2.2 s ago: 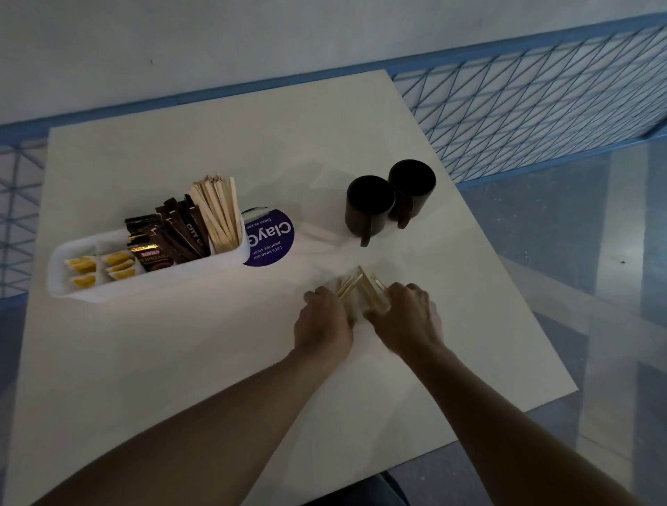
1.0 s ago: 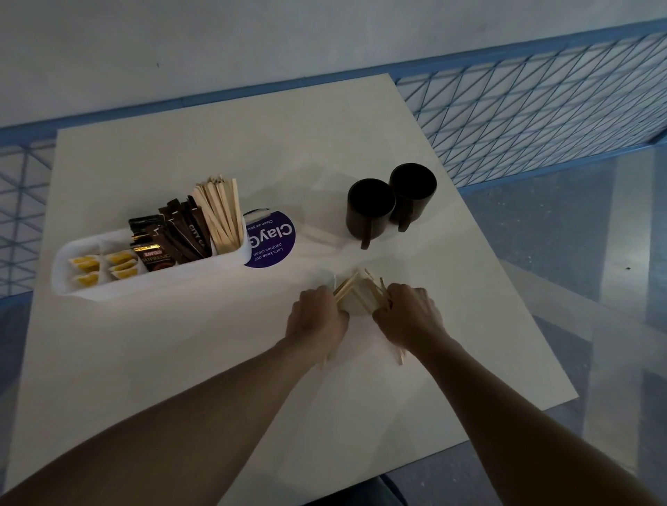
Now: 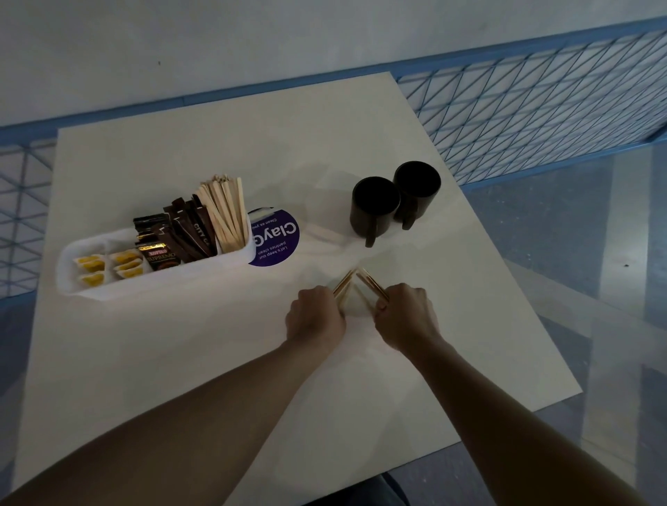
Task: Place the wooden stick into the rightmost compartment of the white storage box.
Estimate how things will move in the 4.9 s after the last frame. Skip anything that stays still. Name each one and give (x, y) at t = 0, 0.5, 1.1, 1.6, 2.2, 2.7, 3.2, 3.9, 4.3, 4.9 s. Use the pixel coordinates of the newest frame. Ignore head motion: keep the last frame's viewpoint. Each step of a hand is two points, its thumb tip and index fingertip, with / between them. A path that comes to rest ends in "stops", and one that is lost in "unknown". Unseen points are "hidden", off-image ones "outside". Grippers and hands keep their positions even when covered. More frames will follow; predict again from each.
bundle of wooden stir sticks: (340, 290) (344, 289) (333, 282) (340, 290) (341, 291) (293, 278) (205, 200) (188, 202) hidden hidden
bundle of wooden stir sticks: (378, 291) (378, 292) (386, 279) (388, 289) (384, 287) (327, 268) (276, 214) (241, 184) (233, 198) (228, 204)
left hand: (338, 308)/(326, 302) (344, 311)/(329, 300) (337, 286)/(325, 297) (334, 305)/(322, 299) (344, 312)/(328, 297) (299, 286)/(307, 294) (216, 205)/(229, 207) (203, 199)/(208, 198) (197, 180)/(192, 176) (181, 168)/(195, 167)
right hand: (387, 303)/(386, 313) (373, 321)/(383, 318) (388, 298)/(389, 307) (389, 299)/(387, 309) (383, 293)/(381, 307) (323, 269)/(310, 283) (274, 221)/(258, 225) (234, 198)/(219, 193) (225, 214)/(221, 211) (203, 222)/(231, 203)

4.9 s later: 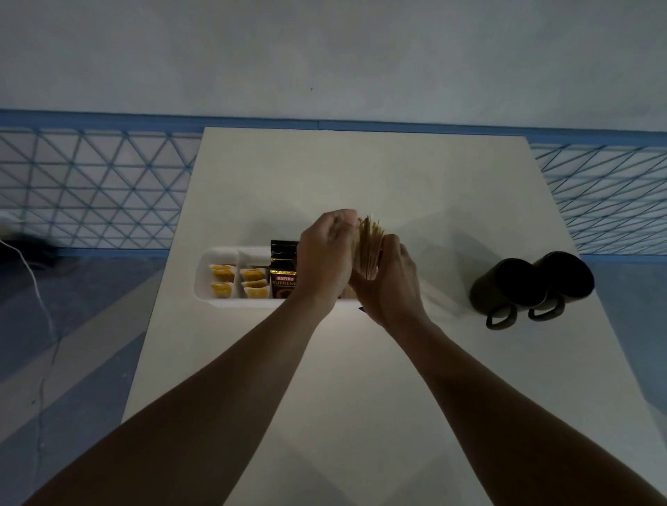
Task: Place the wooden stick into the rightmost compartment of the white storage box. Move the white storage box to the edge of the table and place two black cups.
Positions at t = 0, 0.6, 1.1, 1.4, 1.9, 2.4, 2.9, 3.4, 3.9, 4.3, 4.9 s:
white storage box: (285, 279) (285, 279) (285, 279) (285, 279) (285, 279) (285, 279) (294, 281) (291, 278) (291, 253) (285, 194) (280, 145)
left hand: (350, 215)/(359, 214) (344, 243)/(329, 216) (362, 231)/(354, 231) (365, 237)/(357, 206) (361, 225)/(351, 224) (329, 213)/(324, 202) (253, 281)/(198, 241) (248, 305)/(214, 271) (249, 277)/(217, 245) (248, 211)/(221, 188) (250, 151)/(228, 138)
right hand: (343, 264)/(372, 251) (345, 268)/(374, 243) (372, 255)/(369, 218) (372, 257)/(362, 221) (373, 256)/(371, 207) (367, 265)/(394, 217) (330, 316)/(361, 254) (327, 309)/(360, 260) (325, 277)/(357, 234) (317, 210)/(346, 171) (309, 157)/(334, 126)

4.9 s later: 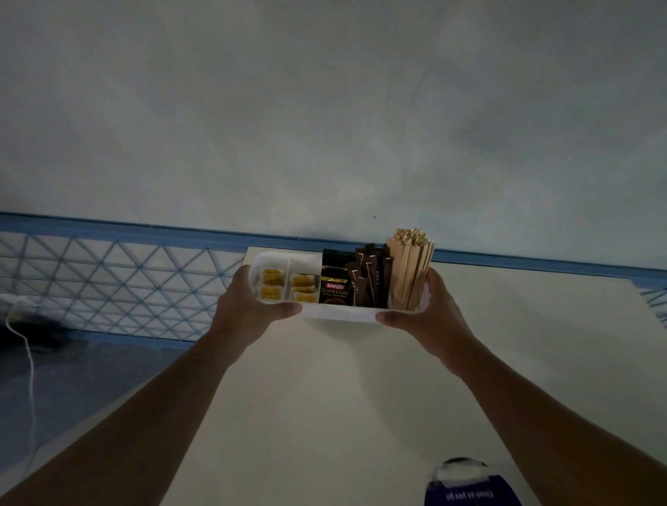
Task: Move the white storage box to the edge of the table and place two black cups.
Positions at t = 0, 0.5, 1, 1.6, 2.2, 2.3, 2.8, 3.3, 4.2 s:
black mug: outside outside outside outside outside outside outside outside (479, 299)
black mug: outside outside outside outside outside outside outside outside (548, 312)
left hand: (305, 308)/(277, 280) (305, 308)/(275, 282) (302, 328)/(264, 301) outside/(495, 491) outside outside outside outside (495, 326)/(507, 338)
right hand: (377, 315)/(407, 273) (375, 315)/(403, 276) (412, 334)/(451, 287) outside outside outside outside outside (563, 333)/(552, 348)

